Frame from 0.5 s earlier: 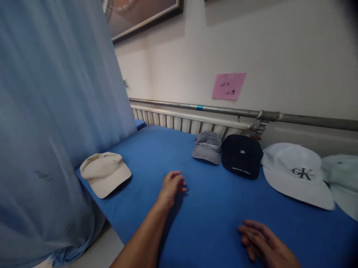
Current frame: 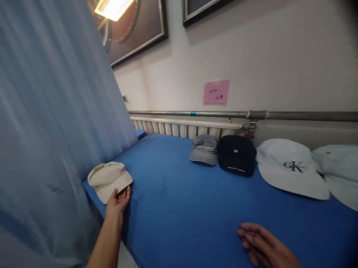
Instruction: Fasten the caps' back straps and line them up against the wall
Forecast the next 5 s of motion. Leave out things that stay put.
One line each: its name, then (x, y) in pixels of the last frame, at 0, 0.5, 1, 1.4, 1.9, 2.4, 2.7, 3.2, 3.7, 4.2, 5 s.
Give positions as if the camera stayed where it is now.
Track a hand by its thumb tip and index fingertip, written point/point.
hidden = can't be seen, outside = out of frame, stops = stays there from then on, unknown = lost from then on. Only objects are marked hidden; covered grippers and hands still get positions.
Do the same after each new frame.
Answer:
beige baseball cap: (110, 179) (278, 255) (249, 238) (244, 223) (256, 215) (253, 212) (250, 208) (247, 210) (252, 209) (250, 205) (255, 208)
left hand: (118, 189)/(118, 183) (201, 188)/(201, 181) (204, 177)/(203, 168) (226, 232)/(228, 223) (214, 200)/(216, 205) (220, 210)/(227, 213) (217, 202)/(218, 203) (218, 204)/(220, 204) (221, 209)/(225, 211) (222, 205)/(222, 207) (224, 209)/(223, 207)

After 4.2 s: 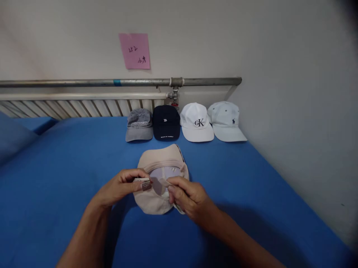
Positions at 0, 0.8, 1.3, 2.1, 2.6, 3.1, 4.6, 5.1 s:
beige baseball cap: (162, 180) (162, 182) (164, 182) (164, 182) (164, 183) (164, 184) (164, 185) (167, 186)
left hand: (148, 183)/(150, 183) (149, 187)/(150, 184) (152, 189)/(152, 185) (156, 188)/(157, 186) (157, 189)/(157, 186) (157, 194)/(158, 189) (160, 199)/(157, 194) (148, 192)/(151, 193)
right hand: (168, 186)/(162, 187) (161, 193)/(162, 200) (161, 195)/(162, 201) (159, 194)/(161, 201) (160, 192)/(165, 188) (163, 199)/(165, 191) (165, 203)/(165, 199) (160, 205)/(159, 196)

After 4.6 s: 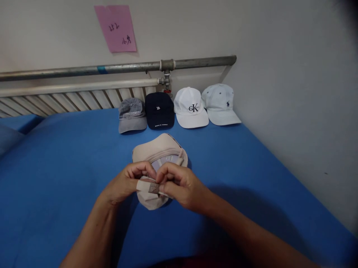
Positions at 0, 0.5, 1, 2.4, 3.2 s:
left hand: (156, 184)/(153, 179) (142, 178)/(146, 179) (147, 195)/(140, 206) (150, 202)/(138, 208) (151, 189)/(153, 177)
right hand: (160, 186)/(160, 183) (155, 189)/(154, 181) (155, 197)/(150, 190) (157, 195)/(166, 196) (160, 191)/(149, 187)

